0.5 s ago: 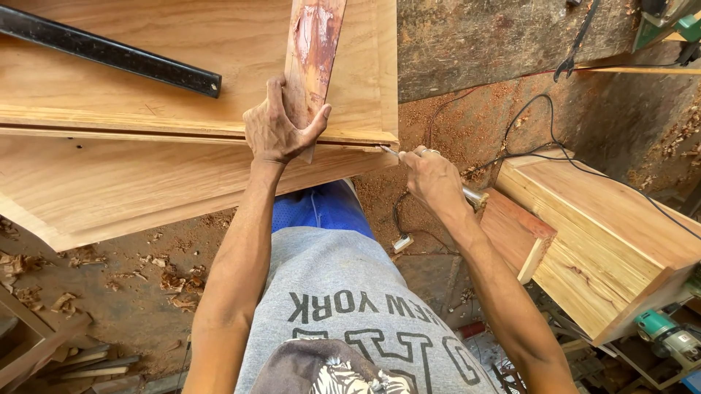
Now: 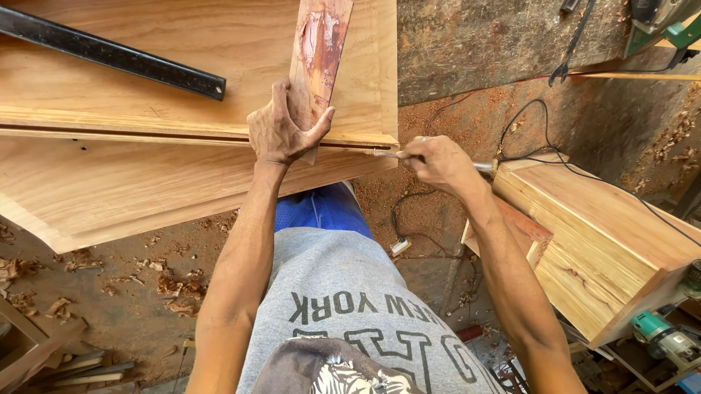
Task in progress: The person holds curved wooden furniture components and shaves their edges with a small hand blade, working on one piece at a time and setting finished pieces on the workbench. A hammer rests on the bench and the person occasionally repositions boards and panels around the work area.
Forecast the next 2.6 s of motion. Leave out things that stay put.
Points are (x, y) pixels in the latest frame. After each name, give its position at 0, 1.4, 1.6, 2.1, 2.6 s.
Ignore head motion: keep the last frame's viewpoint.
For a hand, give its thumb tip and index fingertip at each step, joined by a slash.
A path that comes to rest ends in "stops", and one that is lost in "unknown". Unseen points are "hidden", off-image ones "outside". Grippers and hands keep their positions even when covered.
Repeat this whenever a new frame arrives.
wood-handled chisel: (436, 162) (441, 170) (438, 169) (437, 170) (450, 140)
small wooden board with pink putty: (318, 60) (322, 66) (324, 68) (328, 75) (337, 68)
left hand: (331, 112)/(290, 86) (335, 115)/(295, 94) (334, 114)/(295, 96) (339, 120)/(299, 97) (342, 122)/(303, 98)
right hand: (414, 157)/(407, 158) (413, 168)/(409, 164) (413, 164)/(410, 163) (412, 161)/(406, 161) (436, 130)/(435, 129)

